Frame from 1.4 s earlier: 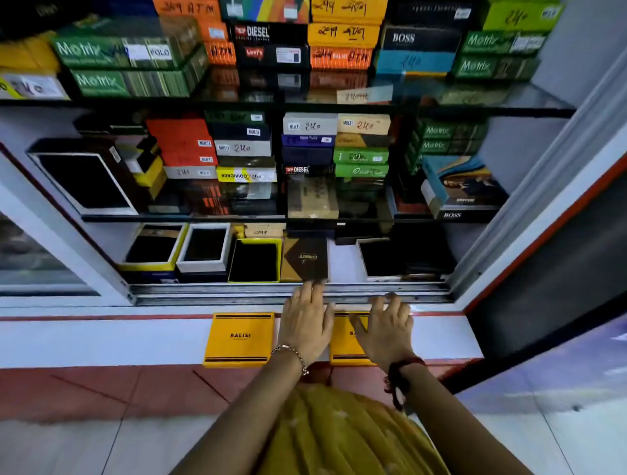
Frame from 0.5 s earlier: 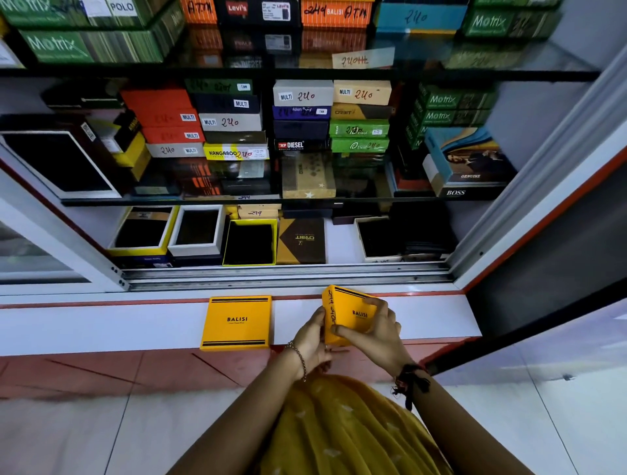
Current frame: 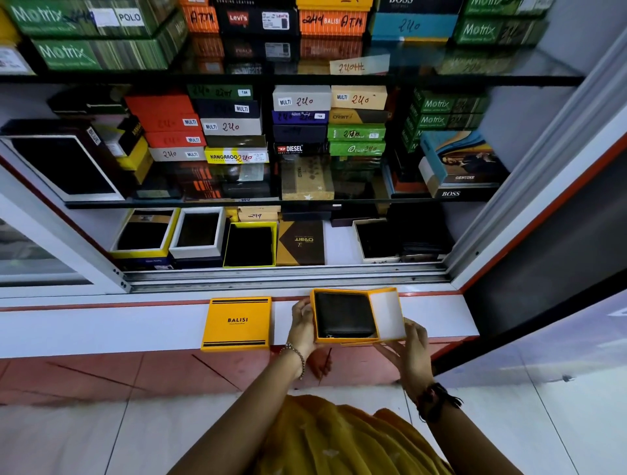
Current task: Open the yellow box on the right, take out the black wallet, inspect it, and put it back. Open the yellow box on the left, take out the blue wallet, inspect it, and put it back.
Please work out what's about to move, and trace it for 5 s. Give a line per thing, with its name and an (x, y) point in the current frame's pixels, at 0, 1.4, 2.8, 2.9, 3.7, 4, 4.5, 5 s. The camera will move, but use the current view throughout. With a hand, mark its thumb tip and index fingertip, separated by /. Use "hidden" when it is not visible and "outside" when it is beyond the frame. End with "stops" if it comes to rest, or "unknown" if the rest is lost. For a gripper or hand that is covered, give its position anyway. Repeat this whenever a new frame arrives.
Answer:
yellow Balisi wallet box: (345, 315) (359, 321) stops
black zip wallet: (345, 314) (361, 306) (326, 303) (331, 304) (360, 315) stops
left hand: (314, 306)/(315, 303) (342, 315)/(332, 301) (297, 296)/(340, 305) (292, 298)/(329, 302) (348, 332)/(336, 294) (337, 328)/(330, 294) (251, 306)/(243, 287) (213, 310)/(234, 321)
right hand: (404, 324)/(400, 321) (374, 321)/(378, 300) (364, 319)/(359, 323) (381, 311)/(375, 317) (367, 332)/(366, 329) (364, 324)/(363, 310) (286, 310)/(289, 293) (208, 340)/(262, 305)

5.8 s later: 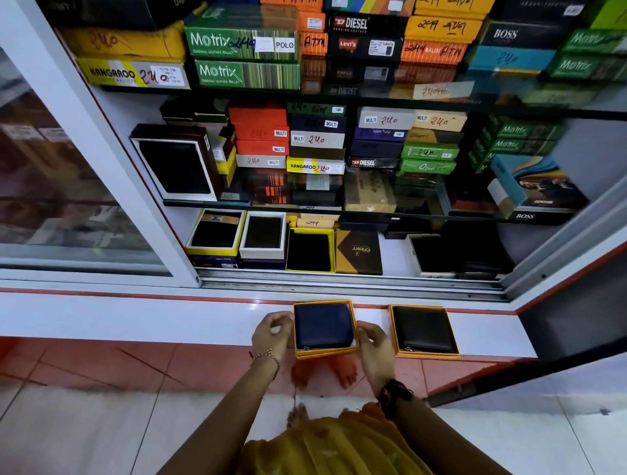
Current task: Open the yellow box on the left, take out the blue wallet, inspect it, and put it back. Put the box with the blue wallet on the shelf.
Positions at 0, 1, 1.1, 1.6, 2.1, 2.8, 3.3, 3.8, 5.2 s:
yellow Balisi wallet box: (325, 328) (324, 335) (324, 335) (324, 335) (324, 335) (324, 335) (324, 335) (324, 335) (334, 217)
blue zip wallet: (324, 325) (323, 322) (324, 315) (325, 304) (315, 291) (321, 314) (312, 305) (321, 312) (334, 214)
left hand: (290, 319)/(292, 317) (296, 305)/(300, 310) (298, 300)/(302, 307) (307, 308)/(306, 298) (300, 298)/(293, 280) (295, 306)/(335, 317) (279, 307)/(297, 298) (313, 319)/(303, 295) (309, 227)/(291, 197)
right hand: (360, 331)/(357, 329) (350, 333)/(347, 318) (346, 319)/(346, 306) (344, 313)/(346, 291) (333, 306)/(330, 309) (343, 311)/(336, 312) (363, 300)/(352, 302) (318, 328)/(313, 328) (358, 232)/(376, 216)

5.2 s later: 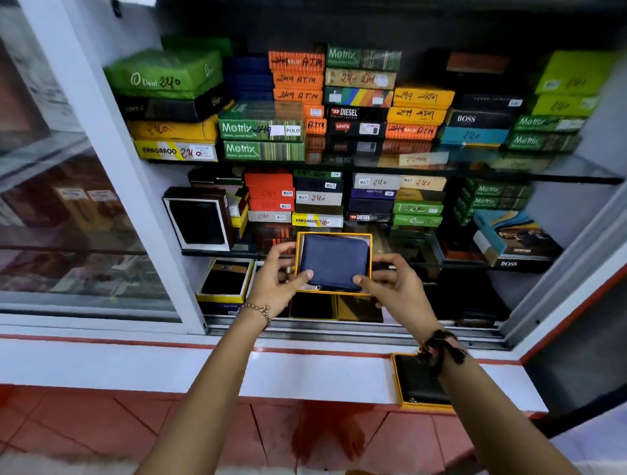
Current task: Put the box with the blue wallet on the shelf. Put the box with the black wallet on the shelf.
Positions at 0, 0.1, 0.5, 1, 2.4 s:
yellow Balisi wallet box: (425, 381) (425, 381) (425, 381) (425, 381) (418, 225)
black zip wallet: (424, 380) (424, 380) (424, 380) (424, 380) (419, 224)
yellow Balisi wallet box: (333, 262) (330, 243) (321, 212) stops
blue zip wallet: (333, 261) (330, 242) (321, 213) stops
left hand: (311, 273)/(295, 246) (309, 252)/(292, 224) (301, 224)/(287, 200) (325, 232)/(316, 212) (391, 233)/(381, 211)
right hand: (355, 277)/(371, 263) (350, 256)/(367, 240) (338, 226)/(352, 214) (366, 245)/(377, 233) (436, 238)/(449, 225)

